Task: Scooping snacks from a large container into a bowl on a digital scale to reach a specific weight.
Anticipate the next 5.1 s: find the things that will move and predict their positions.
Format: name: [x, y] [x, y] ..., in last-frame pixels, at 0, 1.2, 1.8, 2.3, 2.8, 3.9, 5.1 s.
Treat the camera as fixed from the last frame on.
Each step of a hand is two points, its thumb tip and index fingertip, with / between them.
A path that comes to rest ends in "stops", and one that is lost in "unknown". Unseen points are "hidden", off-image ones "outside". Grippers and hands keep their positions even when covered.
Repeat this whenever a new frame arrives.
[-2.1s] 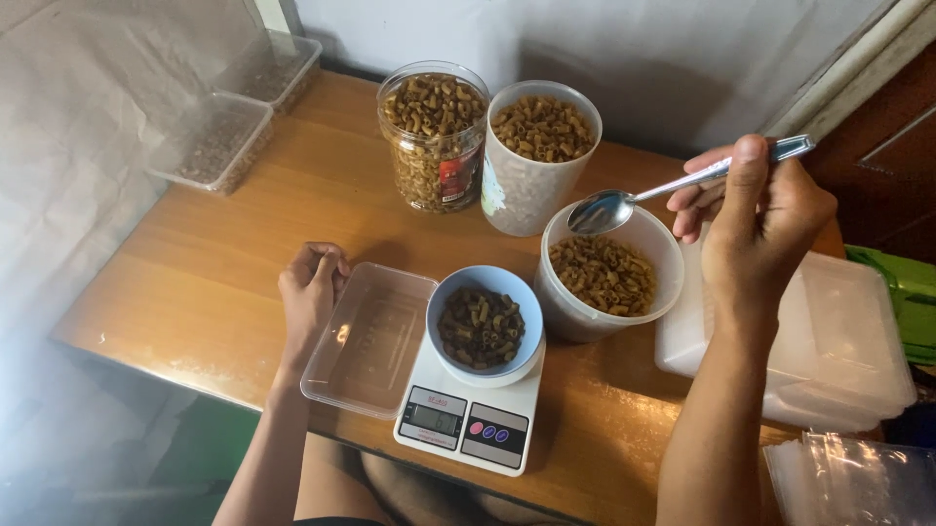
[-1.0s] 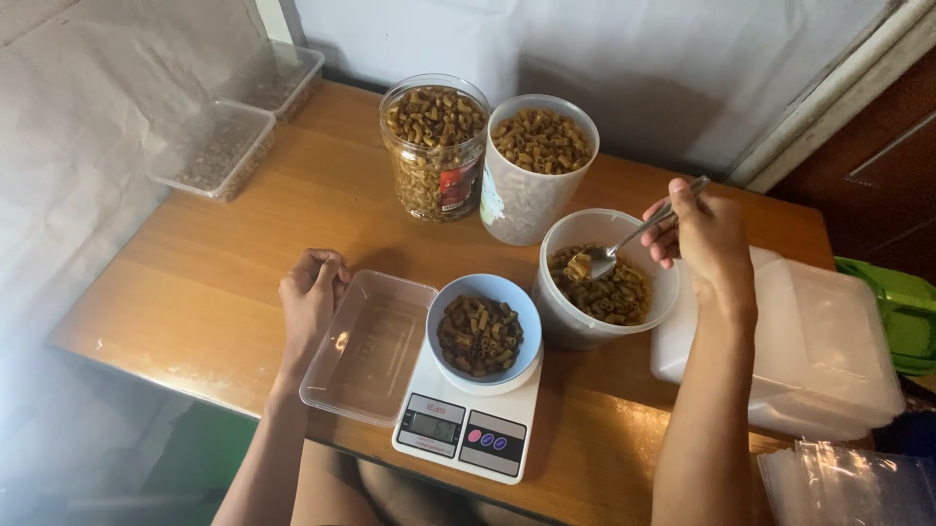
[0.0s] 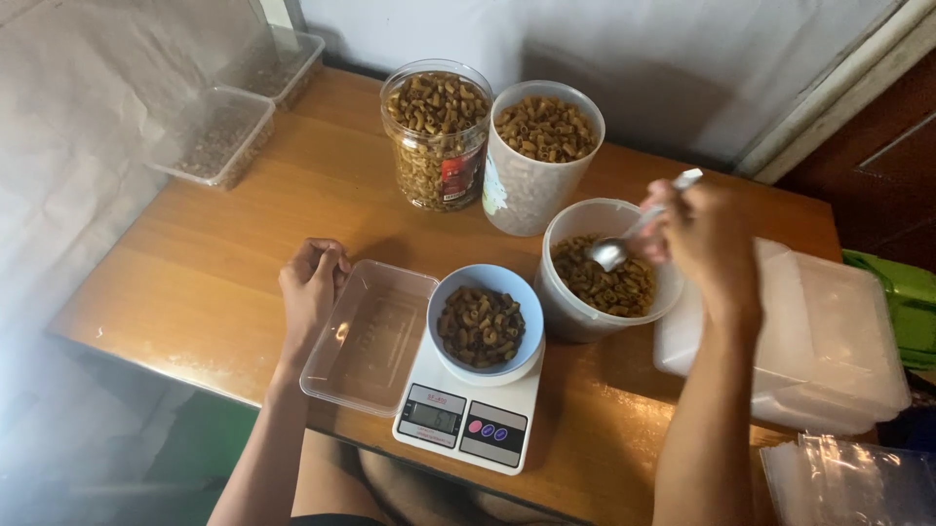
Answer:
metal spoon: [641, 224] [570, 227] [611, 232] [631, 225] [648, 219] [625, 227] [606, 228]
right hand: [647, 184]/[639, 217] [602, 173]/[579, 208] [625, 190]/[619, 222] [672, 176]/[645, 208] [696, 168]/[666, 206] [640, 184]/[630, 217] [642, 167]/[620, 203]

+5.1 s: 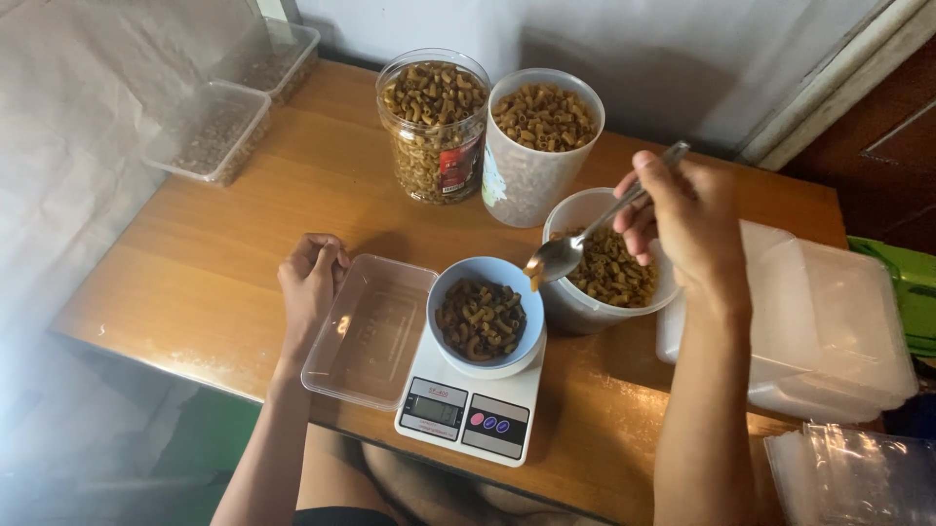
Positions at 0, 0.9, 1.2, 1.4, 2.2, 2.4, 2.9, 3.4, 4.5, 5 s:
metal spoon: [604, 218] [580, 211] [649, 176] [674, 174] [620, 221] [632, 217] [638, 210] [608, 213] [679, 197] [726, 173]
right hand: [641, 154]/[618, 192] [616, 159]/[592, 192] [703, 129]/[663, 165] [742, 122]/[696, 165] [644, 177]/[626, 208] [676, 167]/[647, 198] [691, 150]/[656, 187] [646, 154]/[619, 198] [734, 145]/[695, 190] [813, 123]/[752, 165]

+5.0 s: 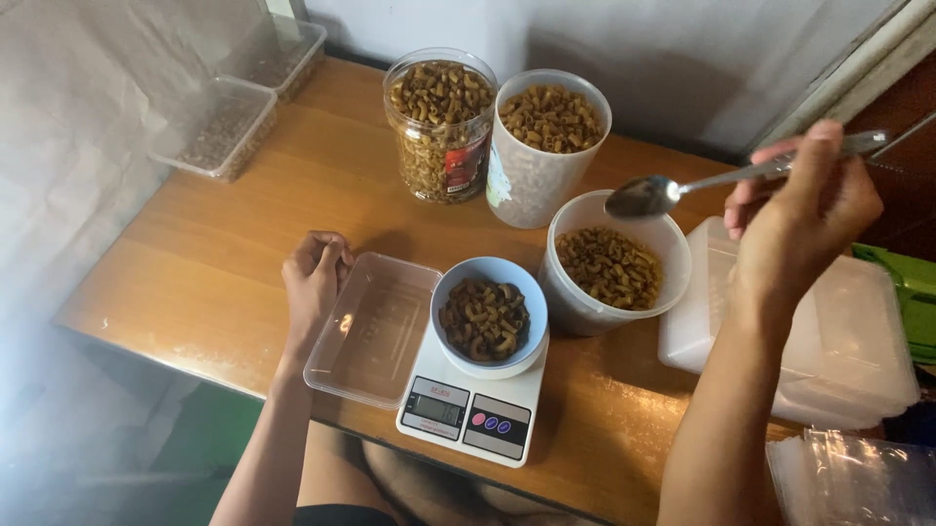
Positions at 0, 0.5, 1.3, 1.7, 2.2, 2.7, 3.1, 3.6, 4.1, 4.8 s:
metal spoon: [734, 177] [605, 309] [568, 316] [555, 319] [707, 222] [761, 225] [801, 212] [633, 236] [642, 254] [642, 254]
small blue bowl: [488, 314] [488, 314] [488, 314] [488, 314] [488, 314] [488, 314] [488, 314] [488, 314] [485, 318] [437, 323]
left hand: [336, 240]/[343, 252] [334, 242]/[342, 251] [339, 244]/[348, 248] [338, 245]/[347, 248] [334, 244]/[342, 250] [334, 243]/[342, 250] [334, 248]/[341, 258] [328, 244]/[341, 255] [317, 250]/[325, 261] [330, 260]/[344, 250]
right hand: [823, 128]/[761, 170] [513, 312]/[537, 325] [503, 344]/[513, 342] [495, 341]/[509, 342] [628, 226]/[641, 199] [677, 223]/[692, 194] [753, 186]/[720, 173] [668, 218]/[681, 209] [423, 372]/[533, 313] [373, 392]/[440, 290]

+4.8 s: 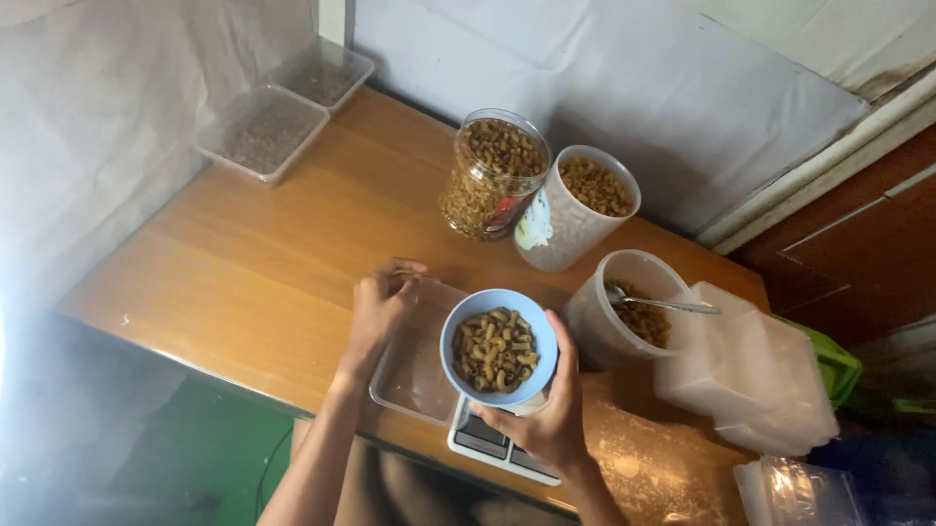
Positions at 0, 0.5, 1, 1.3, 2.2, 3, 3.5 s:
small blue bowl: [499, 348] [443, 361] [435, 366] [443, 335] [638, 410] [642, 421] [642, 421]
left hand: [415, 280]/[426, 273] [412, 278]/[430, 277] [414, 282]/[432, 278] [416, 280]/[432, 277] [408, 279]/[419, 270] [381, 370]/[370, 334] [386, 376]/[371, 337]
right hand: [477, 405]/[548, 317] [449, 418]/[462, 309] [456, 413]/[438, 350] [468, 357]/[436, 331] [602, 448]/[695, 407] [608, 449]/[715, 430] [611, 448]/[711, 432]

